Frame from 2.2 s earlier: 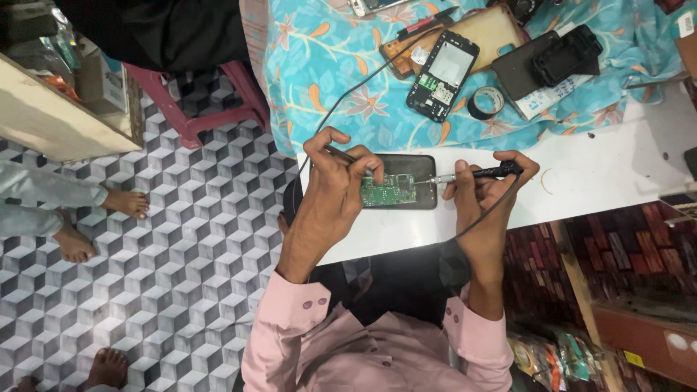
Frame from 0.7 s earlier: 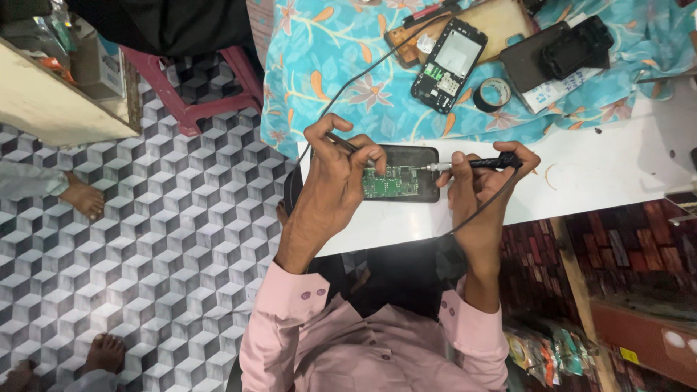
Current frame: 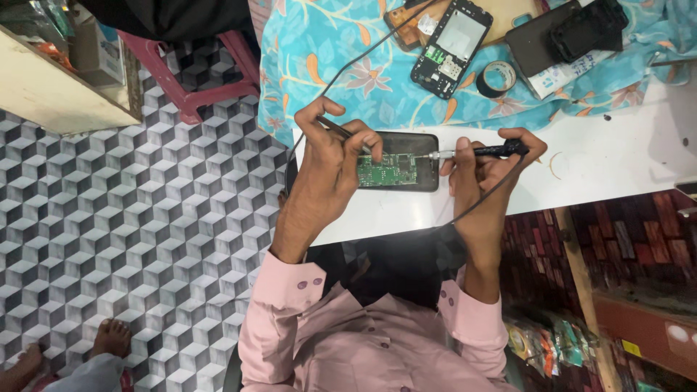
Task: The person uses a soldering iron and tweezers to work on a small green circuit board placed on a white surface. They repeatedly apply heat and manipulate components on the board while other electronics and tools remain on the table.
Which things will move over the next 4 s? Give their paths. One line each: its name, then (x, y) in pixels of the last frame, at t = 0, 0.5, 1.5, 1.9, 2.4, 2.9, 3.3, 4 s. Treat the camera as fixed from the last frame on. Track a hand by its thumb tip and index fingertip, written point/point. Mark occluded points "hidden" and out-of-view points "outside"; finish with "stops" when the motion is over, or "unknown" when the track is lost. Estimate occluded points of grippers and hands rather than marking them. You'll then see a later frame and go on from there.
right hand: (462, 140)/(499, 133) (460, 138)/(496, 132) (464, 140)/(498, 133) (462, 143)/(498, 135) (467, 146)/(502, 139) (470, 145)/(504, 139) (467, 146)/(497, 142) (475, 141)/(522, 131)

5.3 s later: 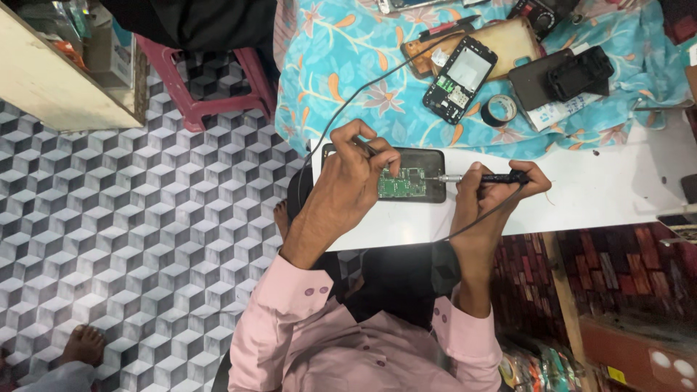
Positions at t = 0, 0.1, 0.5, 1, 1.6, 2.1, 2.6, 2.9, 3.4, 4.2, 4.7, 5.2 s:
right hand: (476, 166)/(511, 167) (478, 168)/(509, 168) (473, 167)/(507, 162) (478, 171)/(508, 168) (469, 164)/(489, 167) (469, 169)/(492, 174) (465, 165)/(498, 161) (474, 152)/(509, 152) (472, 154)/(506, 148) (476, 159)/(511, 152) (477, 166)/(513, 158) (477, 162)/(507, 157)

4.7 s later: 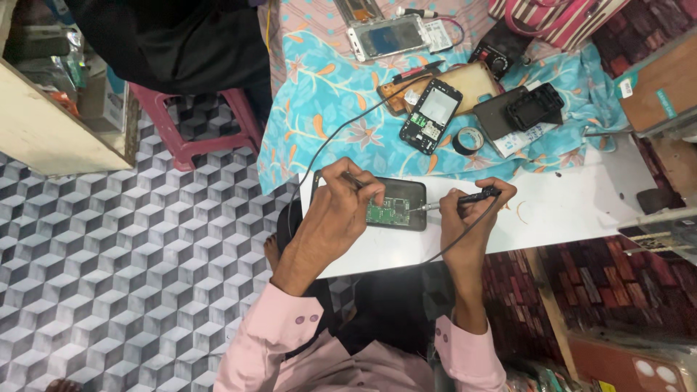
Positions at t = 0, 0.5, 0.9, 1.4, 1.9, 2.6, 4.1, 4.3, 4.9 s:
left hand: (373, 183)/(351, 174) (364, 178)/(351, 172) (367, 179)/(351, 172) (365, 170)/(354, 160) (361, 172)/(349, 168) (359, 169)/(361, 182) (377, 186)/(378, 186) (374, 183)/(378, 191) (374, 182)/(368, 191)
right hand: (450, 192)/(481, 183) (450, 188)/(475, 182) (451, 190)/(478, 183) (457, 194)/(483, 187) (455, 191)/(483, 186) (459, 193)/(485, 188) (451, 195)/(477, 189) (454, 198)/(482, 193) (457, 198)/(471, 201)

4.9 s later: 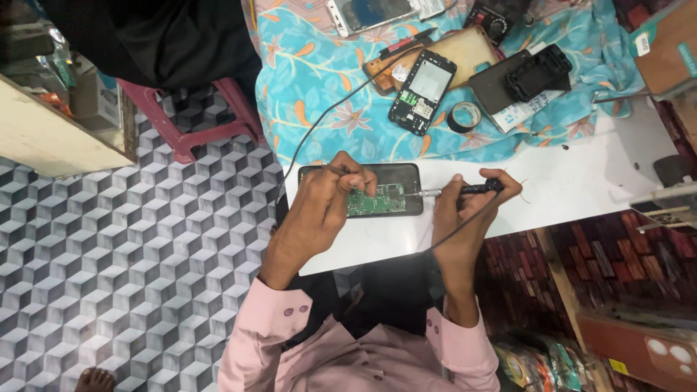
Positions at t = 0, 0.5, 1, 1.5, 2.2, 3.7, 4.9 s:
black corded soldering iron: (460, 189) (453, 186) (455, 186) (455, 190) (452, 192) (431, 196) (425, 196)
right hand: (453, 181)/(469, 183) (447, 174)/(479, 170) (448, 172)/(480, 167) (448, 173)/(479, 165) (440, 177)/(449, 184) (418, 180)/(443, 165) (414, 184)/(430, 183)

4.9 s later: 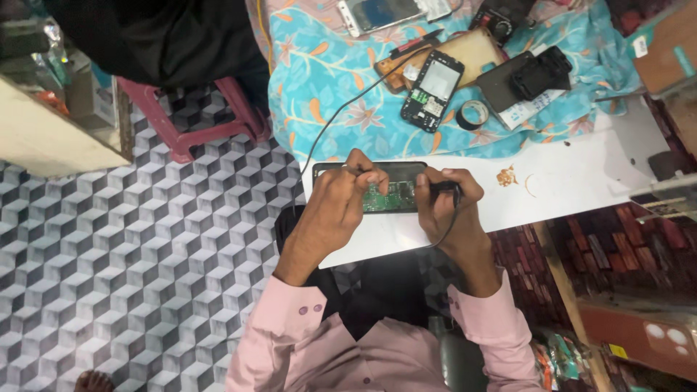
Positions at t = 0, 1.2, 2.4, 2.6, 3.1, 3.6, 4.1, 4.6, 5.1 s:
black corded soldering iron: (432, 188) (430, 192) (433, 187) (431, 190) (431, 186) (455, 164) (445, 164) (455, 162) (456, 179)
left hand: (371, 167)/(374, 181) (367, 161)/(376, 170) (370, 163)/(372, 173) (372, 165)/(372, 174) (374, 164)/(375, 171) (371, 162)/(370, 173) (373, 164)/(371, 175) (373, 162)/(372, 175) (369, 166)/(370, 167)
right hand: (421, 179)/(438, 176) (415, 183)/(443, 172) (418, 179)/(444, 170) (422, 182)/(443, 168) (419, 179)/(445, 170) (432, 162)/(448, 161) (428, 159)/(438, 160) (444, 151)/(451, 159) (441, 169)/(445, 179)

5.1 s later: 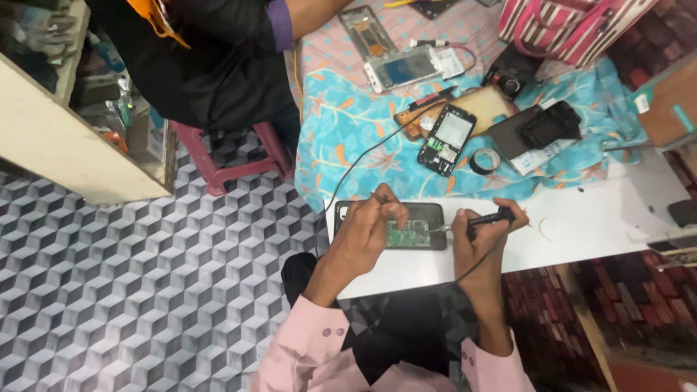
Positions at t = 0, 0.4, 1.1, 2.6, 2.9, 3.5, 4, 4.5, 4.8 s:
black corded soldering iron: (473, 222) (467, 219) (469, 221) (461, 213) (464, 216) (453, 218) (461, 221) stops
right hand: (458, 213)/(462, 221) (454, 214)/(475, 210) (456, 215)/(486, 203) (447, 203)/(457, 211) (454, 209)/(467, 214) (435, 215)/(444, 223) (444, 215)/(445, 228) (446, 203)/(473, 197) (451, 211)/(467, 211)

